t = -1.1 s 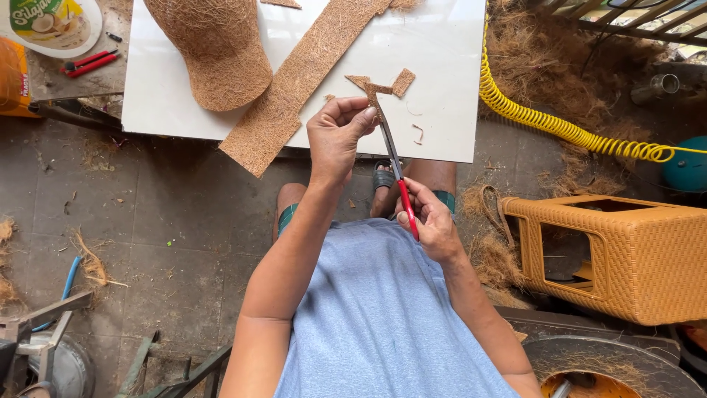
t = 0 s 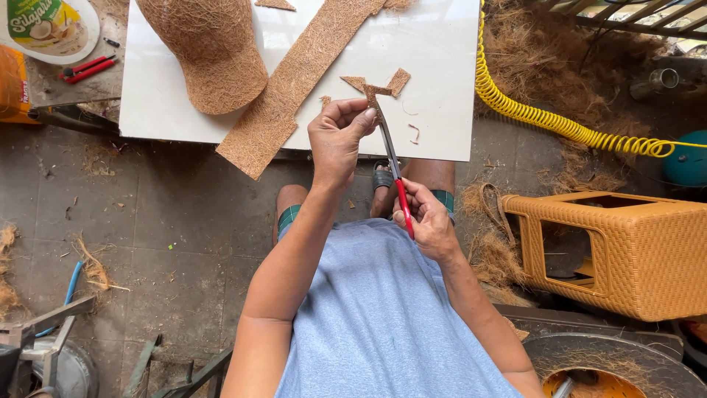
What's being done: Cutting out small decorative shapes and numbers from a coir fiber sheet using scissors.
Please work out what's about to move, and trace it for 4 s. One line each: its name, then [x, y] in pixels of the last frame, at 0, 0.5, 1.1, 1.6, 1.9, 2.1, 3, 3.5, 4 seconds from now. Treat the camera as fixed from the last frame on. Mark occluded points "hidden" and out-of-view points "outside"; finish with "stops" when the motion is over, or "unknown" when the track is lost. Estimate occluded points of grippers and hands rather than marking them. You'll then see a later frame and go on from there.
small coir number cutout: [373, 97] [372, 100] [375, 107] [376, 107] [375, 107] [376, 109] [377, 112] [377, 112] [369, 106]

